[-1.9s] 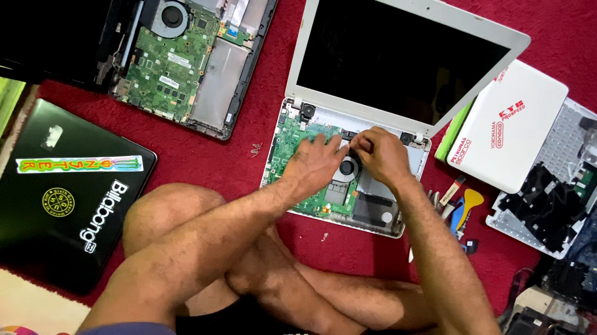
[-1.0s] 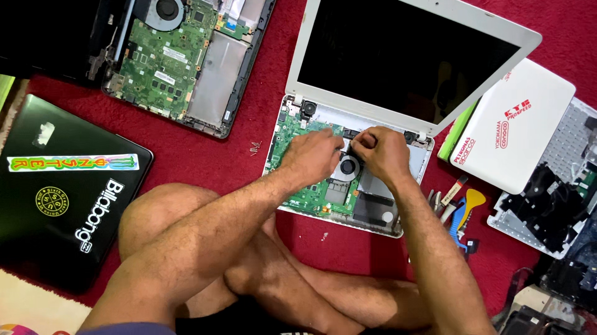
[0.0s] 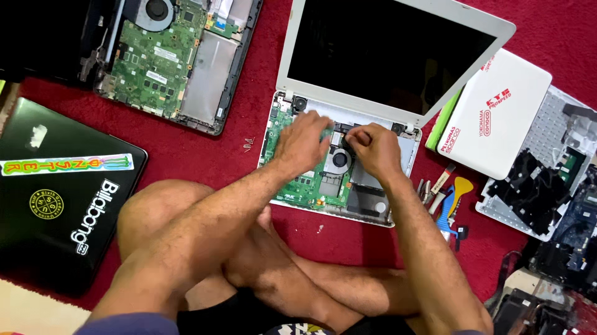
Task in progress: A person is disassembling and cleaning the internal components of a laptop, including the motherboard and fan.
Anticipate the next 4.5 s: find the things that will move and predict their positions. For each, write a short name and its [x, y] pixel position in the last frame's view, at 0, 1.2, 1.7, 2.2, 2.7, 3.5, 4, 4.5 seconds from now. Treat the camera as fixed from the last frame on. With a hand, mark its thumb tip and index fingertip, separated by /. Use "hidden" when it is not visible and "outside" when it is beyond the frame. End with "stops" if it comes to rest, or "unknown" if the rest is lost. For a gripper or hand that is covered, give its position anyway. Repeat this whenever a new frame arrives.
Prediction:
small screwdriver: hidden [346, 127] [291, 103] [288, 101] [285, 102] [279, 101] stops
left hand: [328, 140]/[332, 130] [281, 74]/[282, 71] [289, 58]/[288, 74] [287, 57]/[288, 74] [288, 58]/[288, 74] [290, 58]/[290, 74] [295, 57]/[294, 71] [294, 60]/[287, 71]
right hand: [348, 140]/[348, 135] [341, 134]/[343, 119] [302, 117]/[300, 111] [296, 114]/[296, 109] [294, 114]/[295, 110] [278, 111]/[291, 114] [290, 111]/[294, 111] [292, 115]/[293, 117]

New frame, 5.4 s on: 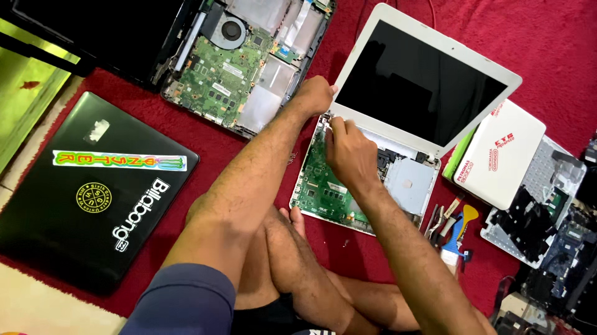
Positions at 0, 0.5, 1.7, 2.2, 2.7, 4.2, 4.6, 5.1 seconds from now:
small screwdriver: [329, 124] [335, 122] [336, 123] [355, 130] [353, 125] [454, 174] [452, 171] [448, 174]
left hand: [337, 88]/[325, 96] [335, 86]/[325, 95] [335, 93]/[326, 97] [327, 125]/[331, 120] [316, 103]/[318, 108] [292, 142]/[295, 131] [390, 116]/[391, 107] [454, 147]/[443, 143]
right hand: [328, 132]/[334, 130] [345, 128]/[339, 125] [336, 135]/[342, 128] [361, 138]/[362, 134] [356, 128]/[356, 122] [453, 180]/[459, 178] [450, 179]/[454, 177] [450, 178]/[446, 186]

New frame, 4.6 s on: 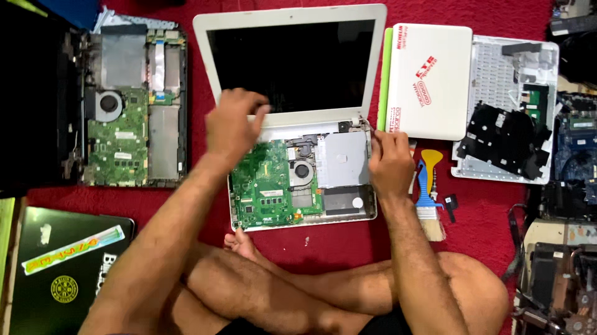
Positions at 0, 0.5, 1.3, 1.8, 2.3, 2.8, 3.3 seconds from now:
small screwdriver: [371, 129] [375, 133] [376, 131] [375, 127] [374, 129] [378, 135] [377, 159]
left hand: [267, 110]/[264, 102] [379, 100]/[369, 101] [373, 95]/[382, 88] [353, 134]/[355, 123] [350, 134]/[351, 124] [350, 129]/[350, 114] [247, 133]/[245, 141]
right hand: [373, 138]/[376, 134] [376, 136]/[380, 145] [368, 137]/[381, 130] [379, 134]/[384, 135] [381, 137]/[379, 134] [381, 144]/[385, 140] [389, 178]/[389, 157]

